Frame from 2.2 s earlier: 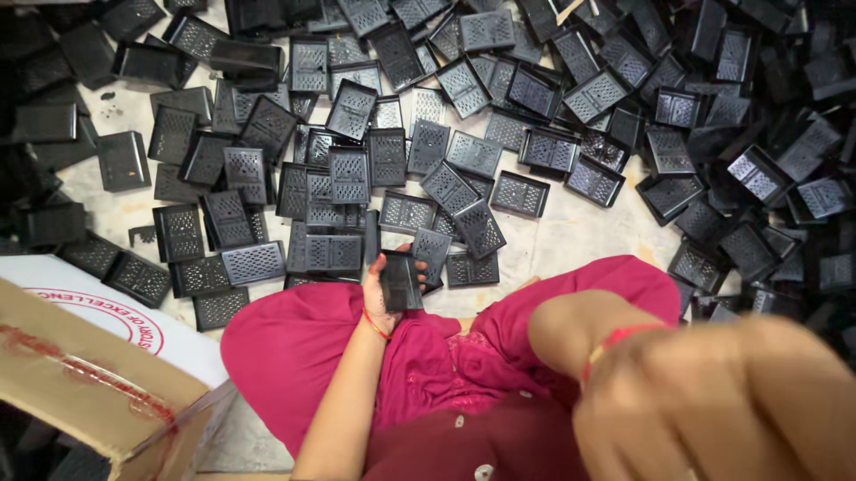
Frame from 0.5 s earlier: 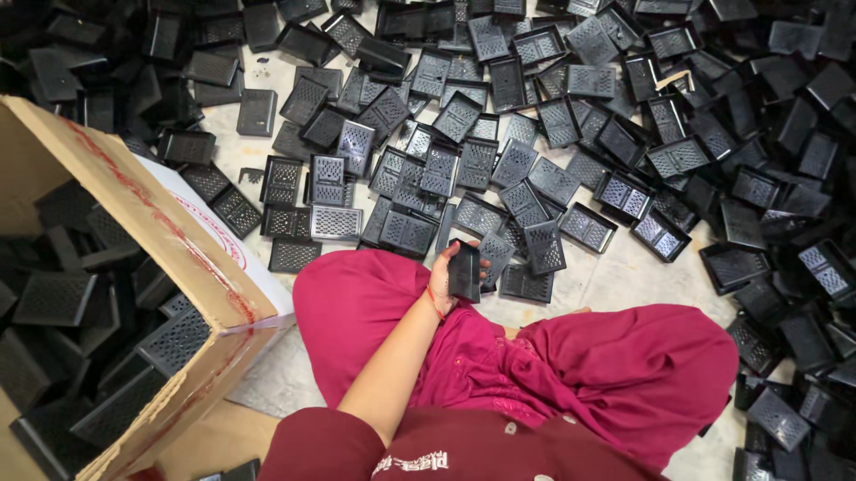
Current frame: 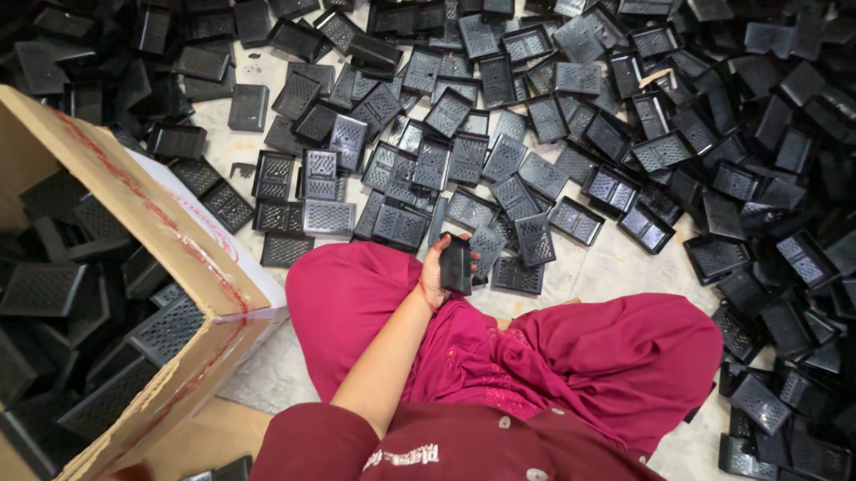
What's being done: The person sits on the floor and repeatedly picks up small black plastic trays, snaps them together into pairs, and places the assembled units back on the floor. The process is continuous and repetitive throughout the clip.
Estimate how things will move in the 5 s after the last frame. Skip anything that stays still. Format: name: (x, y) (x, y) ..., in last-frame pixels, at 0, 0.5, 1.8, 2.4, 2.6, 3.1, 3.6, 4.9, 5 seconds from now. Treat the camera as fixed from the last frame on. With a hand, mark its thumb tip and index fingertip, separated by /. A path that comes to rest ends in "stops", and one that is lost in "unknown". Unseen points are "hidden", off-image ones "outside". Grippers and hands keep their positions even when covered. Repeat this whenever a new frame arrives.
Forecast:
black plastic tray: (456, 265) (456, 266) (454, 264) (450, 262) (450, 261) (468, 265) (452, 261) (470, 276) (465, 272)
black perforated plastic tray: (535, 240) (535, 240) (528, 237) (536, 235) (536, 235) (548, 230) (500, 234) (504, 248) (504, 248)
black perforated plastic tray: (487, 249) (487, 249) (487, 249) (488, 235) (491, 224) (481, 220) stops
left hand: (448, 228)/(471, 229) (447, 232)/(471, 234) (443, 228)/(469, 232) (436, 225)/(467, 228) (440, 225)/(466, 229) (462, 243)/(462, 230) (442, 225)/(461, 229) (465, 265)/(463, 236) (463, 266)/(462, 238)

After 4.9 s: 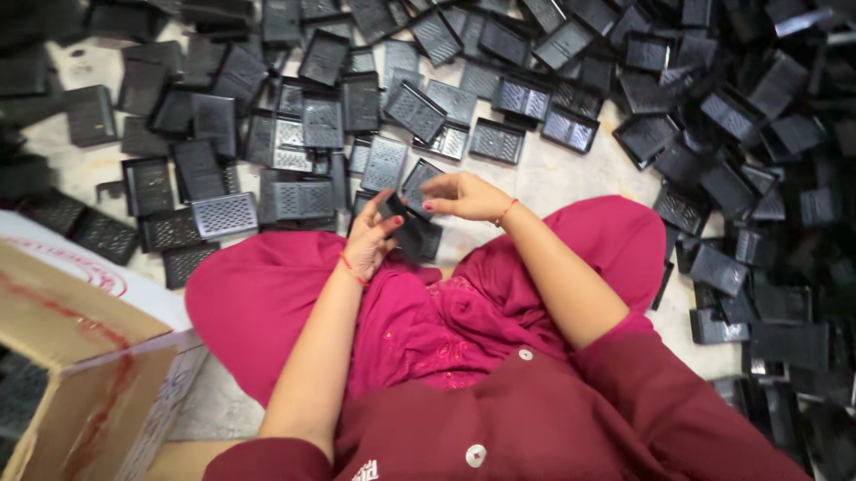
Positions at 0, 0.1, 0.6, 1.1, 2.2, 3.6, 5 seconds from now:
black plastic tray: (408, 230) (402, 228) (406, 240) (401, 241) (414, 224) (415, 222) (394, 217)
black perforated plastic tray: hidden hidden hidden hidden (455, 105) (428, 201) (404, 208)
left hand: (398, 220)/(389, 191) (395, 221)/(389, 193) (400, 242)/(400, 208) (397, 237)/(399, 210) (410, 213)/(410, 193) (407, 217)/(405, 184) (387, 210)/(400, 195)
right hand: (419, 204)/(411, 184) (432, 209)/(412, 174) (538, 89)/(533, 49) (538, 80)/(604, 33) (453, 87)/(461, 75) (432, 213)/(424, 181) (425, 238)/(410, 205)

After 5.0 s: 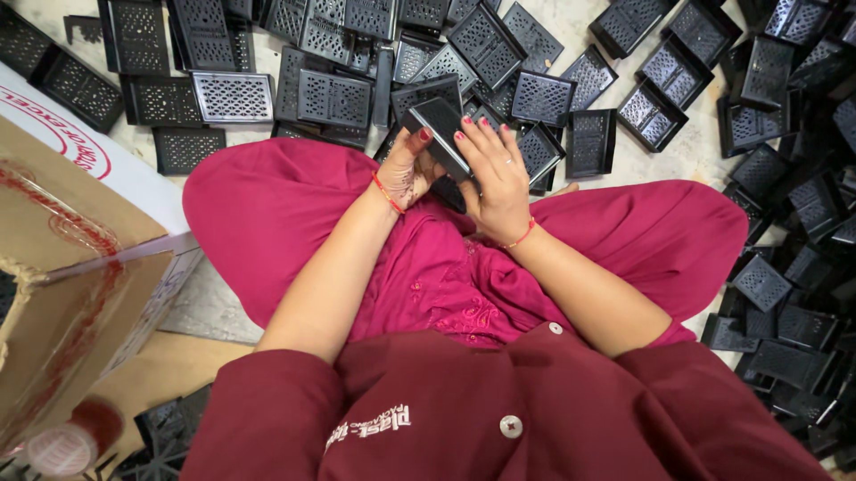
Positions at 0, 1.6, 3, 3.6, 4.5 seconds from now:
black plastic tray: hidden hidden (327, 128) (392, 121) (384, 113)
black perforated plastic tray: hidden hidden (529, 85) (568, 94) hidden
right hand: (464, 175)/(460, 134) (449, 173)/(447, 119) (565, 79)/(576, 44) (504, 102)/(502, 87) (439, 135)/(447, 105)

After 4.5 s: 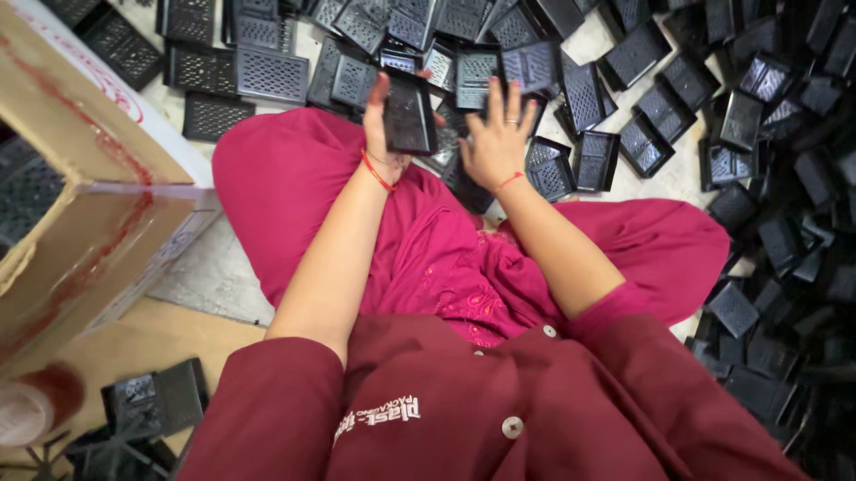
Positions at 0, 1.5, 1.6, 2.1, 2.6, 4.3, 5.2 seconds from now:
black plastic tray: (408, 114) (441, 124) (448, 143) (447, 177) (457, 168) hidden hidden
black plastic tray: hidden hidden hidden hidden hidden (460, 127) (474, 162)
left hand: (378, 70)/(430, 69) (431, 96)/(453, 83) (429, 97)/(458, 88) (399, 81)/(446, 79) (371, 76)/(422, 61) (472, 126)/(470, 111) (466, 116)/(488, 120)
right hand: (453, 145)/(463, 118) (459, 176)/(453, 144) (468, 197)/(465, 169) (482, 204)/(488, 195) (496, 189)/(503, 178) outside (511, 138)/(511, 122)

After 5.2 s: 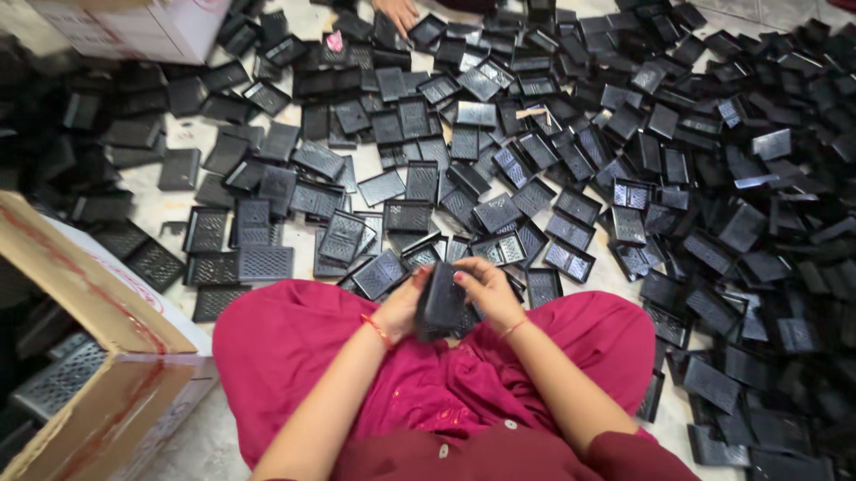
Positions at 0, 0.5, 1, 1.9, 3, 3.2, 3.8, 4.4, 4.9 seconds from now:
black perforated plastic tray: (447, 299) (440, 285) (442, 289) (449, 292) (444, 312) (447, 317) (449, 283) (442, 289) (448, 297)
left hand: (417, 266)/(440, 266) (422, 255)/(418, 242) (427, 272)/(416, 250) (434, 283)/(424, 252) (442, 318)/(428, 269) (443, 324)/(428, 269) (443, 298)/(425, 236) (436, 305)/(416, 239) (441, 308)/(427, 245)
right hand: (461, 276)/(458, 264) (438, 290)/(438, 254) (443, 282)/(434, 253) (456, 295)/(440, 267) (454, 331)/(436, 290) (458, 333)/(438, 293) (463, 298)/(448, 259) (462, 312)/(442, 277) (463, 318)/(444, 262)

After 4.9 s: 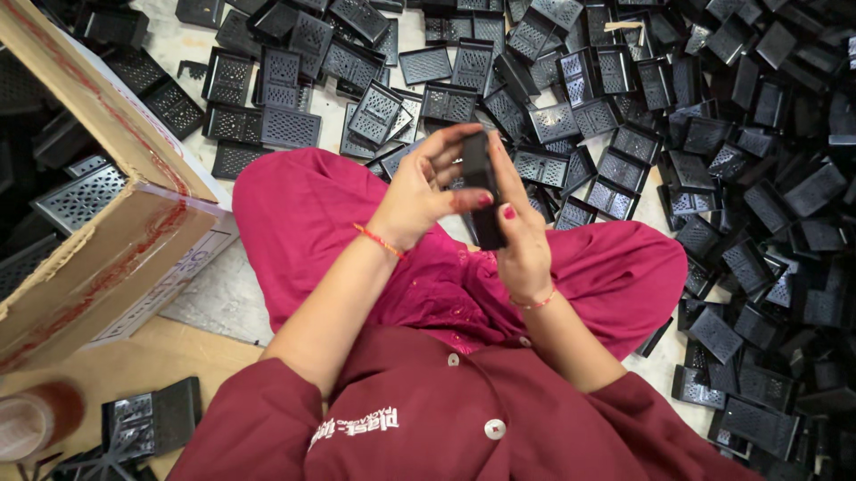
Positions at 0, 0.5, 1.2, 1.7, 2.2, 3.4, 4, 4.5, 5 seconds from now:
black plastic tray: (477, 190) (457, 178) (458, 180) (428, 217) hidden hidden hidden hidden hidden
black perforated plastic tray: (488, 190) (467, 170) (463, 169) (429, 203) hidden hidden hidden hidden hidden
black plastic tray: hidden hidden hidden hidden hidden (446, 181) (456, 217) (432, 176) (435, 177)
left hand: (478, 201)/(474, 131) (440, 155)/(453, 127) (419, 157)/(448, 141) (405, 200)/(397, 202) unknown
right hand: (502, 212)/(492, 151) (471, 211)/(485, 163) (486, 206)/(500, 181) (468, 219)/(467, 187) (450, 224)/(446, 206) (453, 213)/(481, 177) (461, 175)/(448, 171) (481, 182)/(489, 167) (451, 197)/(459, 162)

